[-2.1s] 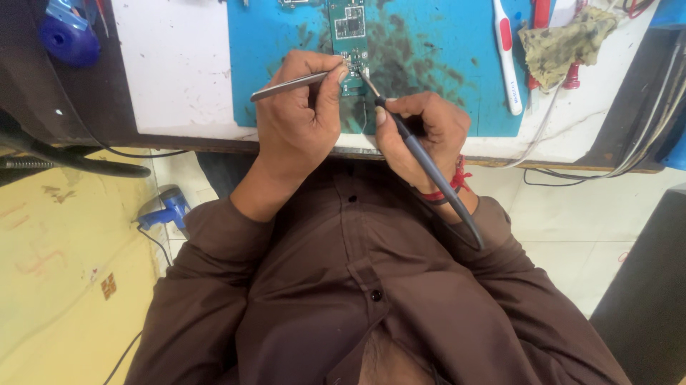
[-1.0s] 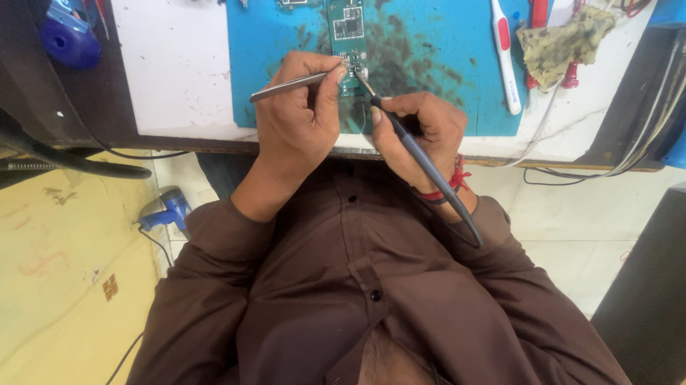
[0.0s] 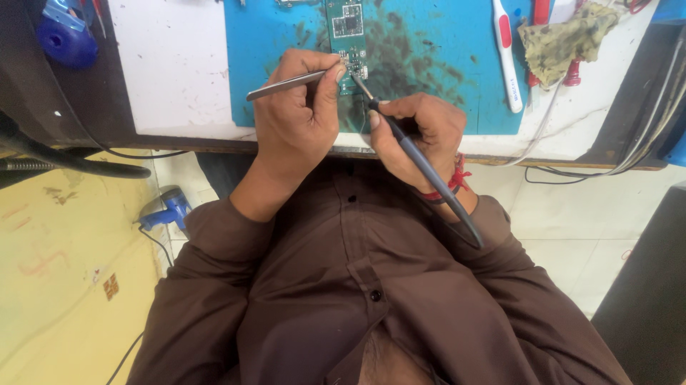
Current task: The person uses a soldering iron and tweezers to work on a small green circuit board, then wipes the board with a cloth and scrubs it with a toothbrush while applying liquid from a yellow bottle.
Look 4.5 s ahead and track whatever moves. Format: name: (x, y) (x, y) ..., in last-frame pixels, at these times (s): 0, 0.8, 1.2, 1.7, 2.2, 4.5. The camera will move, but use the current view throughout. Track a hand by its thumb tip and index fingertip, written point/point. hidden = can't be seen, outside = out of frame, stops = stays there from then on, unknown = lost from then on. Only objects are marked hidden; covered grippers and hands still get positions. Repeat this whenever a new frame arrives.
metal tweezers: (295, 81) (293, 79) (270, 72) (300, 83) (302, 83) (258, 151)
left hand: (340, 66)/(333, 63) (340, 65)/(332, 64) (320, 61)/(315, 60) (342, 69)/(335, 68) (342, 70)/(335, 67) (305, 149)/(305, 140)

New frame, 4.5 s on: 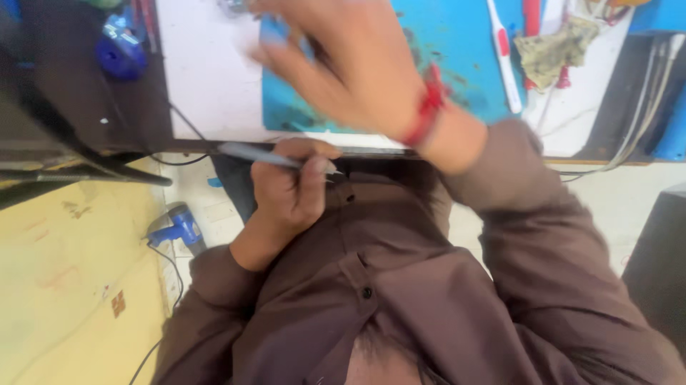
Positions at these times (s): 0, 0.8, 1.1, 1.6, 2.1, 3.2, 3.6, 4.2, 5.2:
metal tweezers: (277, 160) (576, 163) (534, 150) (529, 180) (475, 181) (495, 123) (479, 133) (432, 186) hidden
green circuit board: hidden (372, 70) (360, 69) stops
stained yellowish cloth: (553, 51) (553, 51) (553, 51) (463, 101) (405, 119) (402, 138) (399, 141) (377, 181) (372, 172)
left hand: (321, 159)/(321, 150) (387, 123)/(373, 105) (379, 121)/(366, 106) (393, 132)/(387, 107) (440, 193)/(404, 105) (406, 157)/(399, 120) (412, 166)/(405, 126) (388, 148)/(398, 141) (373, 167)/(385, 134)

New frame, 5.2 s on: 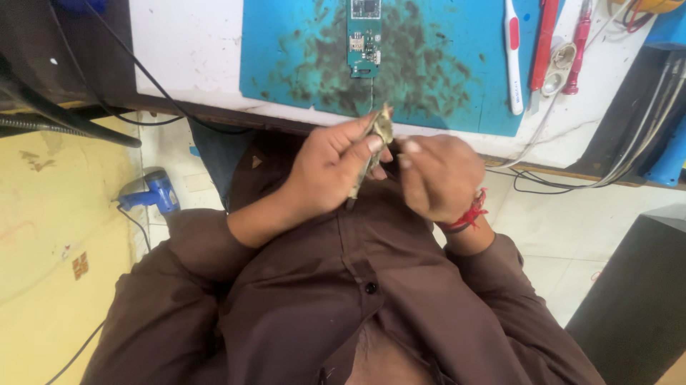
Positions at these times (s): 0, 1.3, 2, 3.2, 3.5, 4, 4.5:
stained yellowish cloth: (373, 144) (395, 60) (389, 52) (395, 51) (394, 51) (393, 46) (394, 45)
left hand: (374, 140)/(390, 107) (370, 74)/(371, 29) stops
right hand: (407, 157)/(405, 144) (416, 71)/(407, 59) (410, 71)/(403, 57) (408, 65)/(406, 50) (406, 59)/(402, 44) (408, 64)/(401, 51) (412, 66)/(409, 54)

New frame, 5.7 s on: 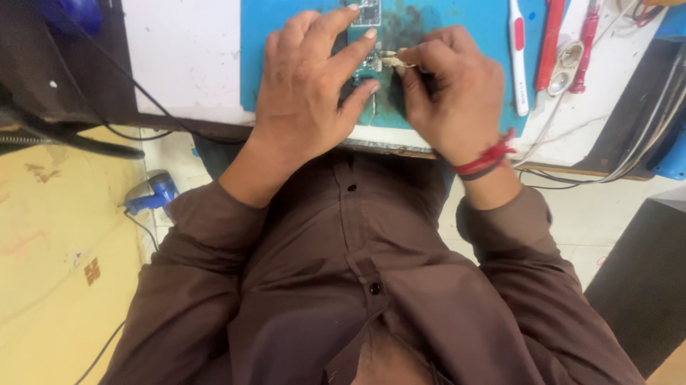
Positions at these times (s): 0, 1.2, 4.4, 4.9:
stained yellowish cloth: (394, 61) hidden (480, 34) (480, 34)
white and red toothbrush: (518, 40) hidden (409, 102) (430, 92)
right hand: (407, 71)/(408, 63) (459, 36)/(468, 9) (423, 122)/(409, 102) (440, 116)/(430, 91)

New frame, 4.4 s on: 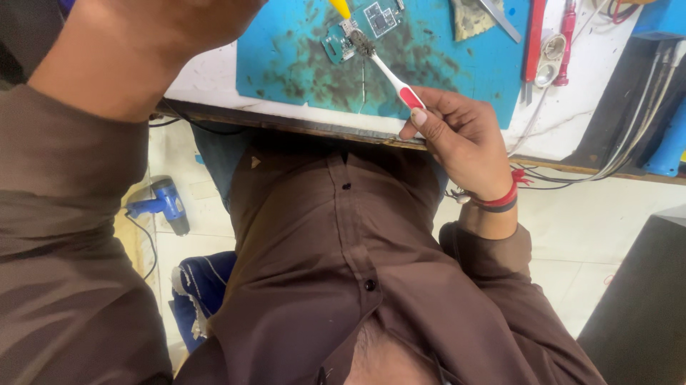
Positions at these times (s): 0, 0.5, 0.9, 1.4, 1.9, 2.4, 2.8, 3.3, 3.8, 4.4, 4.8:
green circuit board: (362, 30) (362, 30) (362, 30) (358, 21) (370, 26) (360, 28) (347, 26) (361, 39) stops
white and red toothbrush: (403, 90) (424, 79) (415, 79) (391, 51) (413, 37) (416, 59) (436, 78) (433, 59) (436, 50) (431, 58) (390, 69)
right hand: (418, 111)/(404, 92) (435, 105)/(424, 80) (426, 115)/(426, 83) (434, 63)/(404, 53) (432, 42)/(400, 32) (438, 68)/(429, 56) (449, 98)/(445, 86) (445, 64)/(416, 58) (452, 62)/(421, 58) (444, 66)/(411, 60) (441, 79)/(415, 73)

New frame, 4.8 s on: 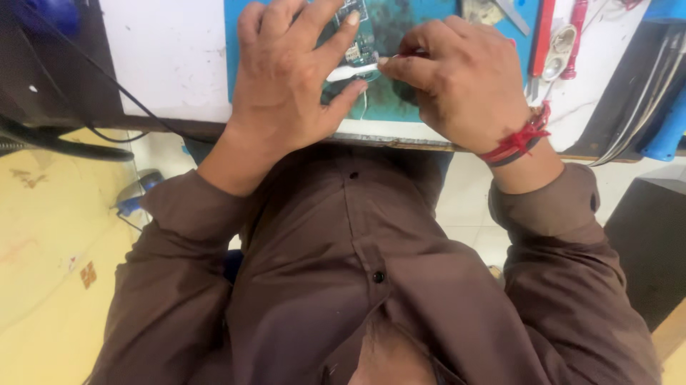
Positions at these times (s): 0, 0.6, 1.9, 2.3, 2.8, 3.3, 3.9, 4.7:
white and red toothbrush: (390, 64) (406, 61) (391, 94) (408, 89) (387, 56) (401, 90) (395, 84) (386, 76)
left hand: (357, 83)/(351, 24) (354, 86)/(348, 29) (351, 89)/(352, 16) (361, 84)/(350, 18) (361, 79)/(350, 19) (355, 78)/(345, 9) (356, 82)/(341, 5) (352, 73)/(333, 23)
right hand: (442, 72)/(416, 67) (439, 71)/(412, 68) (413, 102)/(401, 93) (430, 122)/(413, 91) (403, 103)/(391, 59) (408, 114)/(391, 63) (459, 21)/(481, 21) (394, 103)/(388, 82)

